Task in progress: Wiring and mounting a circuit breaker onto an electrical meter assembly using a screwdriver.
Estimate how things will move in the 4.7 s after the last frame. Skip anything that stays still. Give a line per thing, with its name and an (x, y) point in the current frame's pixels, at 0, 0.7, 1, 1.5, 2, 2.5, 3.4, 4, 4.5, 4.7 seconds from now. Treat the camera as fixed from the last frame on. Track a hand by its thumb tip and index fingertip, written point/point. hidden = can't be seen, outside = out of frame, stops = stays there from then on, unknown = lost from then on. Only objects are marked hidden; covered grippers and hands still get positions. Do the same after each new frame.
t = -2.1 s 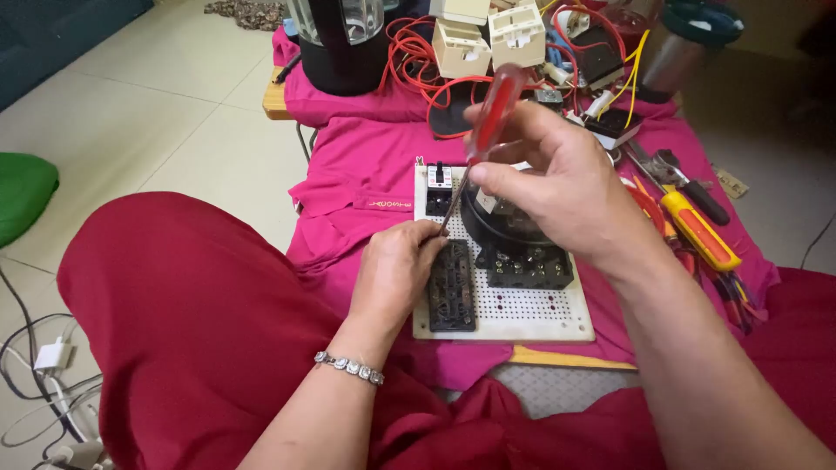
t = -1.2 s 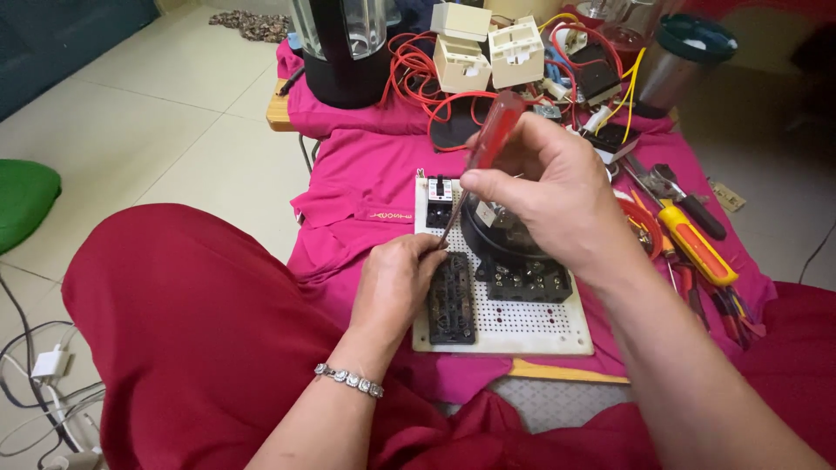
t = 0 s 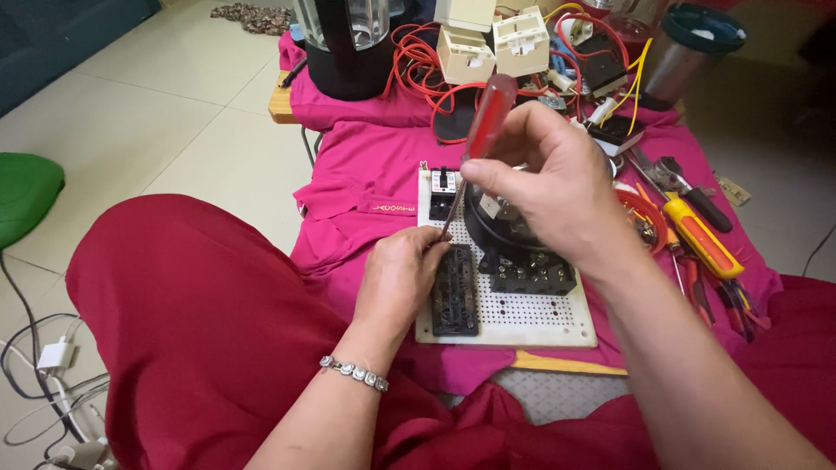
red-handled screwdriver: (469, 162) (463, 161) (467, 164) (479, 164) (477, 161) (500, 169) (495, 162) (476, 165) (466, 171) (461, 171)
left hand: (441, 251)/(442, 237) (439, 250)/(439, 238) (441, 253)/(443, 240) (446, 253)/(442, 240) (440, 253)/(440, 238) (448, 270)/(432, 244) (436, 264)/(430, 248) (432, 270)/(430, 243) (450, 233)/(448, 219) (449, 235)/(447, 220)
right hand: (471, 174)/(479, 146) (476, 169)/(469, 140) (465, 174)/(460, 138) (474, 174)/(487, 140) (474, 172)/(484, 139) (487, 169)/(492, 121) (478, 159)/(491, 146) (456, 172)/(466, 156) (446, 185)/(456, 171) (442, 186)/(449, 171)

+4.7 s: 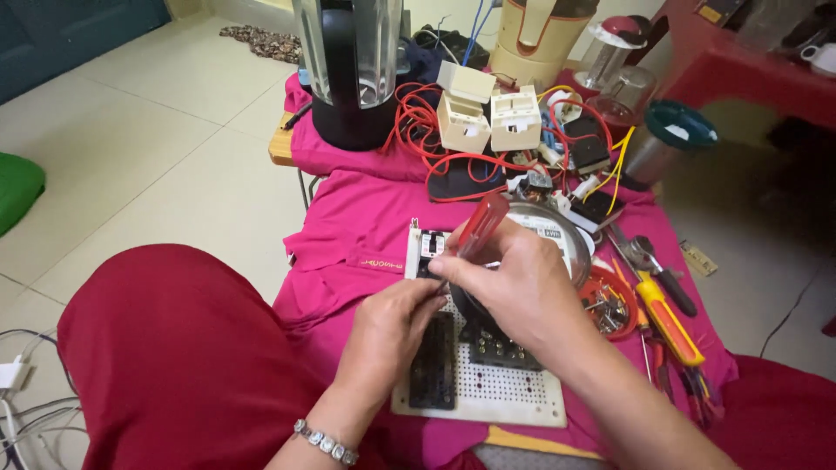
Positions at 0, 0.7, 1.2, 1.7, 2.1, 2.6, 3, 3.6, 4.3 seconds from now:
red-handled screwdriver: (460, 256) (451, 265) (468, 265) (459, 263) (456, 263) (439, 278) (439, 257) (455, 264) (448, 267)
left hand: (440, 307)/(440, 290) (438, 309)/(439, 293) (438, 312)/(441, 294) (433, 317)/(435, 302) (430, 321)/(434, 303) stops
right hand: (441, 269)/(449, 253) (477, 265)/(481, 256) (482, 259)/(480, 247) (480, 245)/(478, 236) (470, 257)/(496, 247) (453, 277)/(471, 250) (455, 234)/(466, 239) (479, 253)/(476, 248) (470, 268)/(485, 259)

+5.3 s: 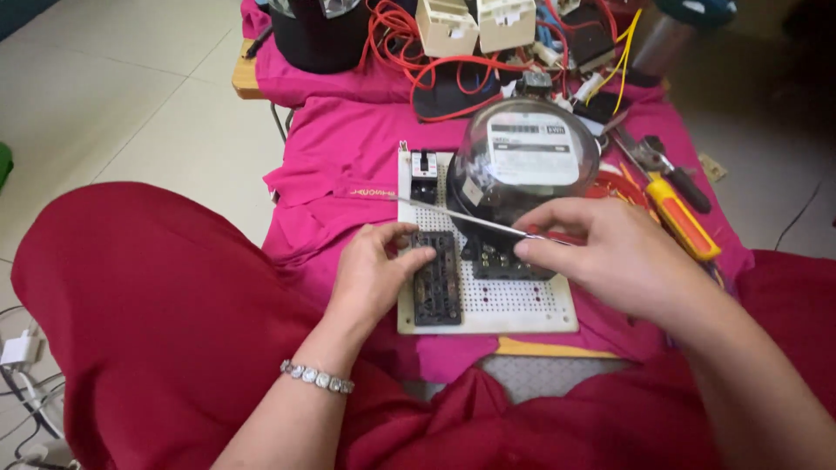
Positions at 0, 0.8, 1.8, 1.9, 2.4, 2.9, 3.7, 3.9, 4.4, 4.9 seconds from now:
red-handled screwdriver: (522, 235) (569, 312) (533, 222) (528, 225) (510, 228) (522, 222) (481, 255) (480, 240) (464, 252) (450, 269)
left hand: (428, 257)/(413, 232) (407, 230)/(408, 236) (440, 280)/(452, 266) (436, 282)/(451, 270) (433, 284)/(448, 273) (435, 283)/(449, 273) (436, 282)/(449, 272) (447, 285)/(467, 261) (458, 315)/(477, 310) (460, 313)/(480, 310)
right hand: (529, 253)/(526, 240) (662, 337)/(563, 300) (524, 214)/(522, 212) (517, 214)/(516, 217) (497, 225)/(494, 226) (511, 210)/(506, 211) (480, 266)/(474, 274) (470, 247)/(475, 246) (454, 217)/(398, 126) (401, 142)/(417, 219)

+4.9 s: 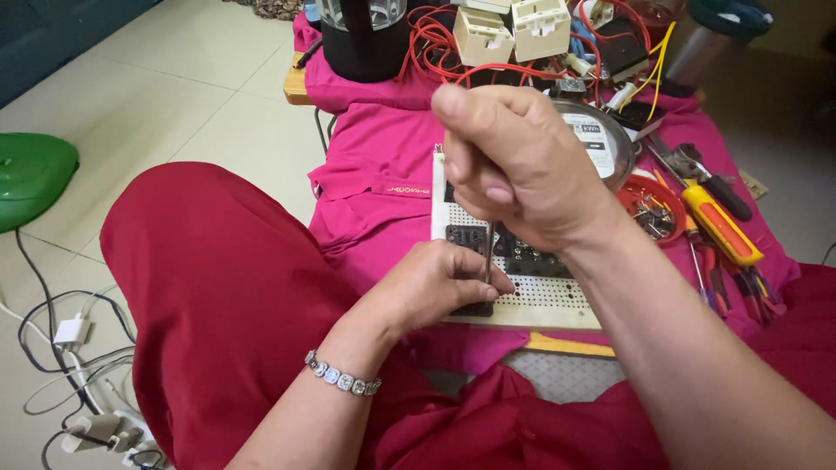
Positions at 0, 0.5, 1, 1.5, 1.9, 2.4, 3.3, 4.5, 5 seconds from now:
red-handled screwdriver: (491, 219) (501, 212) (489, 219) (490, 213) (496, 210) (508, 217) (494, 217) (479, 216) (498, 231)
right hand: (453, 99)/(462, 174) (451, 160)/(402, 130) (440, 125)/(452, 180) (421, 127)/(420, 201) (465, 190)/(400, 84) (481, 86)/(448, 121) (449, 174)/(376, 119) (417, 181)/(377, 97) (469, 90)/(443, 125)

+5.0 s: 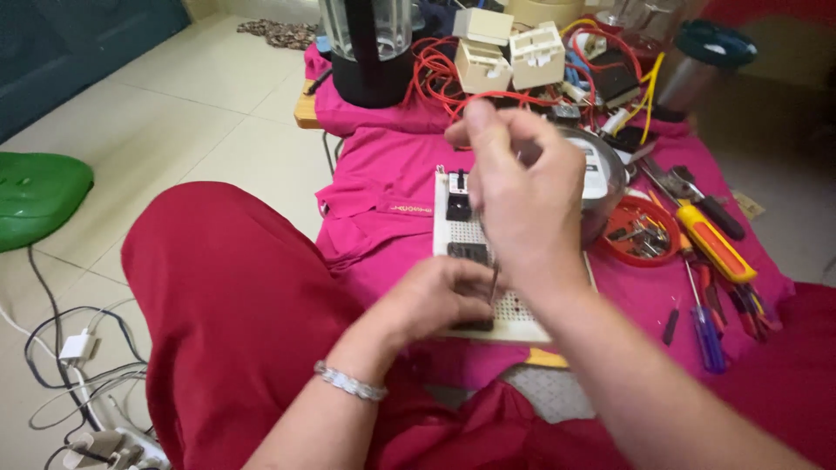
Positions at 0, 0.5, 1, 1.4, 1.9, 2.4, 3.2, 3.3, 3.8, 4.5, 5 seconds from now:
red-handled screwdriver: (504, 242) (541, 255) (569, 195) (578, 201) (622, 206) (650, 217) (639, 222) (640, 222) (638, 226) (693, 257) (659, 247)
left hand: (483, 314)/(506, 291) (434, 260)/(437, 239) (431, 255)/(446, 247) (432, 259)/(453, 242) (446, 255)/(459, 240) (448, 240)/(453, 237) (470, 257)/(471, 245) (468, 257)/(467, 244) (470, 263)/(468, 245) (484, 269)/(477, 243) (458, 253)/(445, 231)
right hand: (477, 112)/(452, 143) (505, 278)/(503, 273) (532, 208)/(531, 203) (540, 219)/(536, 215) (567, 219)/(561, 220) (576, 224)/(572, 223) (577, 232)/(572, 229) (578, 233)/(572, 234) (577, 236)/(571, 239) (666, 233)/(661, 240) (644, 241)/(668, 214)

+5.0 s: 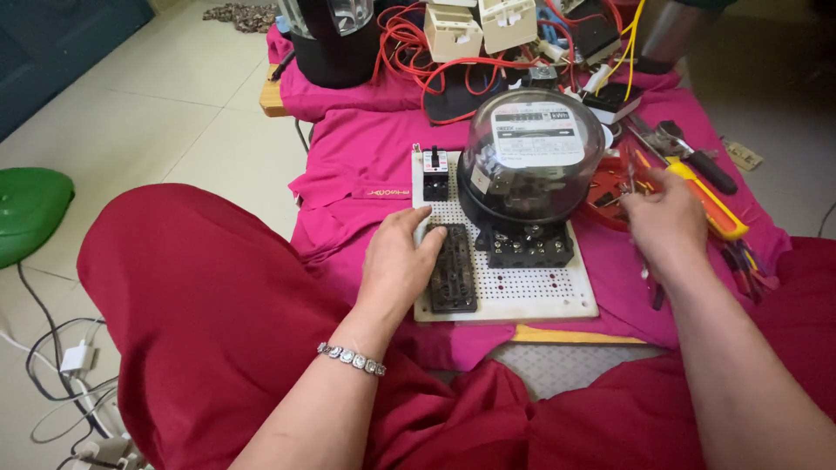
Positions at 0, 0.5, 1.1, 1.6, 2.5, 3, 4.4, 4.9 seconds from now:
red-handled screwdriver: (637, 209) (645, 204) (664, 188) (655, 189) stops
small metal mounting clip: hidden hidden hidden hidden (613, 157) (448, 198) hidden (415, 172)
left hand: (438, 234)/(425, 212) (440, 235)/(430, 219) (429, 220)/(423, 206) (407, 205)/(407, 186) (418, 193)/(421, 171) (417, 189)/(421, 179) (432, 182)/(433, 175) (428, 176)/(428, 169)
right hand: (631, 204)/(655, 173) (644, 205)/(655, 183) (684, 211)/(680, 194) (613, 187)/(609, 182) (621, 166)/(614, 141) (464, 209)/(457, 188) (452, 230)/(442, 217) (451, 230)/(439, 219)

